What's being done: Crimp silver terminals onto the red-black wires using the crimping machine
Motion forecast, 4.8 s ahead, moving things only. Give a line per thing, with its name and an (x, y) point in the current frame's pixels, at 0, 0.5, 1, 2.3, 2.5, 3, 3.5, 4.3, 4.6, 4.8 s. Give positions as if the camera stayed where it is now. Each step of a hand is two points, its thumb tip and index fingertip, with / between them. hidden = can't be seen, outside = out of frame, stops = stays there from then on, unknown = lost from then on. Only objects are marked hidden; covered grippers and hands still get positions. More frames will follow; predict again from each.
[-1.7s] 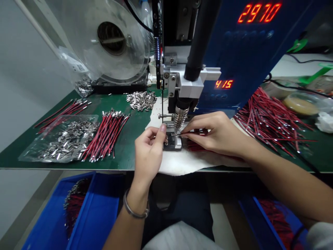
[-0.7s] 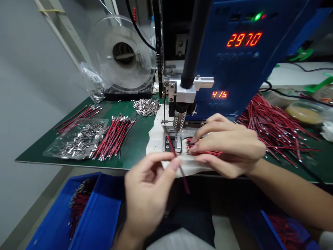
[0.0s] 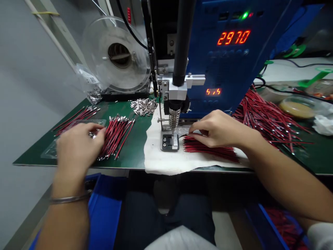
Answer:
silver terminal: hidden (91, 141) (93, 122) (167, 129) (169, 132) (172, 134) stops
left hand: (109, 129)/(103, 130) (95, 142)/(86, 143) (95, 124)/(90, 120) (166, 132)/(166, 125) (168, 132)/(168, 131) (170, 133)/(169, 133) stops
right hand: (193, 135)/(191, 136) (193, 137)/(191, 141) (188, 135)/(183, 136) (180, 136)/(181, 137) stops

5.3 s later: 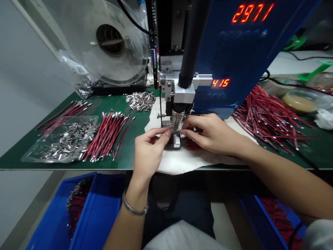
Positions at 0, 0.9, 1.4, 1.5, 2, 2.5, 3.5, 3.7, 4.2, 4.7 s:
red-black wire: (196, 131) (195, 130) (197, 131) (197, 131) (197, 131) (196, 132) (197, 132) (197, 132) (198, 132) (199, 166)
silver terminal: (173, 131) (173, 131) (175, 132) (174, 132) (174, 131) (175, 132) (176, 133) (176, 133) (177, 133) (177, 166)
left hand: (172, 132)/(171, 130) (172, 131)/(170, 131) (172, 131)/(170, 133) (172, 131)/(170, 132) (171, 129)/(169, 130) (165, 127)/(164, 129) (162, 125)/(161, 132) (162, 125)/(161, 132) (158, 125)/(156, 132) (204, 170)/(200, 187)
right hand: (183, 133)/(183, 133) (184, 134)/(183, 133) (187, 134)/(181, 135) (188, 134)/(182, 137) (187, 134)/(182, 136) (188, 134)/(182, 136) (187, 134)/(182, 136) (186, 135)/(181, 136) (186, 135)/(183, 136) (192, 170)/(196, 173)

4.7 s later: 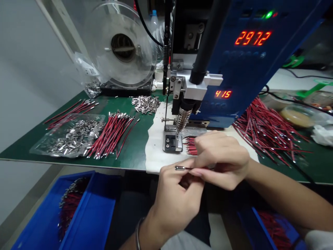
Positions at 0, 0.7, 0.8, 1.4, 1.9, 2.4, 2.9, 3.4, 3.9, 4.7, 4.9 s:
red-black wire: (200, 169) (122, 133) (124, 133) hidden hidden hidden hidden hidden hidden hidden hidden
silver terminal: (180, 168) (134, 118) (135, 118) hidden hidden hidden hidden hidden hidden hidden hidden
silver terminal: hidden hidden hidden hidden (78, 131) (161, 120) (175, 132) (175, 133) stops
left hand: (204, 174)/(200, 190) (130, 130)/(128, 132) (131, 130)/(127, 133) (88, 129)/(76, 133) (80, 128)/(68, 137) (161, 121)/(160, 119) (174, 132)/(173, 131) (174, 133)/(172, 133) (175, 134)/(172, 133) stops
right hand: (194, 172)/(197, 175) (201, 139)/(194, 139) (199, 140)/(194, 140) (202, 142)/(199, 144) (204, 140)/(199, 142) (191, 137)/(187, 138) (190, 138)/(182, 139) (188, 139)/(184, 140) (186, 138)/(188, 141) stops

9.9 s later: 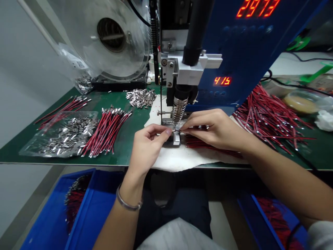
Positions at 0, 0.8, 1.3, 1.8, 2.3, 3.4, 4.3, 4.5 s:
left hand: (172, 129)/(170, 132) (173, 130)/(170, 131) (172, 129)/(170, 131) (172, 130)/(170, 131) (171, 130)/(170, 130) (161, 122)/(162, 139) (164, 124)/(163, 140) (158, 122)/(160, 141)

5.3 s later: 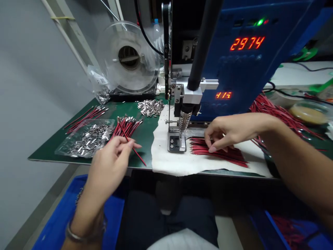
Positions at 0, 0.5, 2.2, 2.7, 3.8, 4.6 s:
red-black wire: (133, 148) (124, 135) hidden hidden hidden hidden
silver terminal: hidden hidden hidden (157, 143) (176, 136) (179, 136)
left hand: (136, 143)/(136, 145) (132, 128)/(122, 134) unknown
right hand: (211, 150)/(216, 153) (209, 150)/(215, 149) (206, 140)/(204, 143) (208, 140)/(203, 142) (204, 141)/(200, 144) (204, 140)/(201, 143)

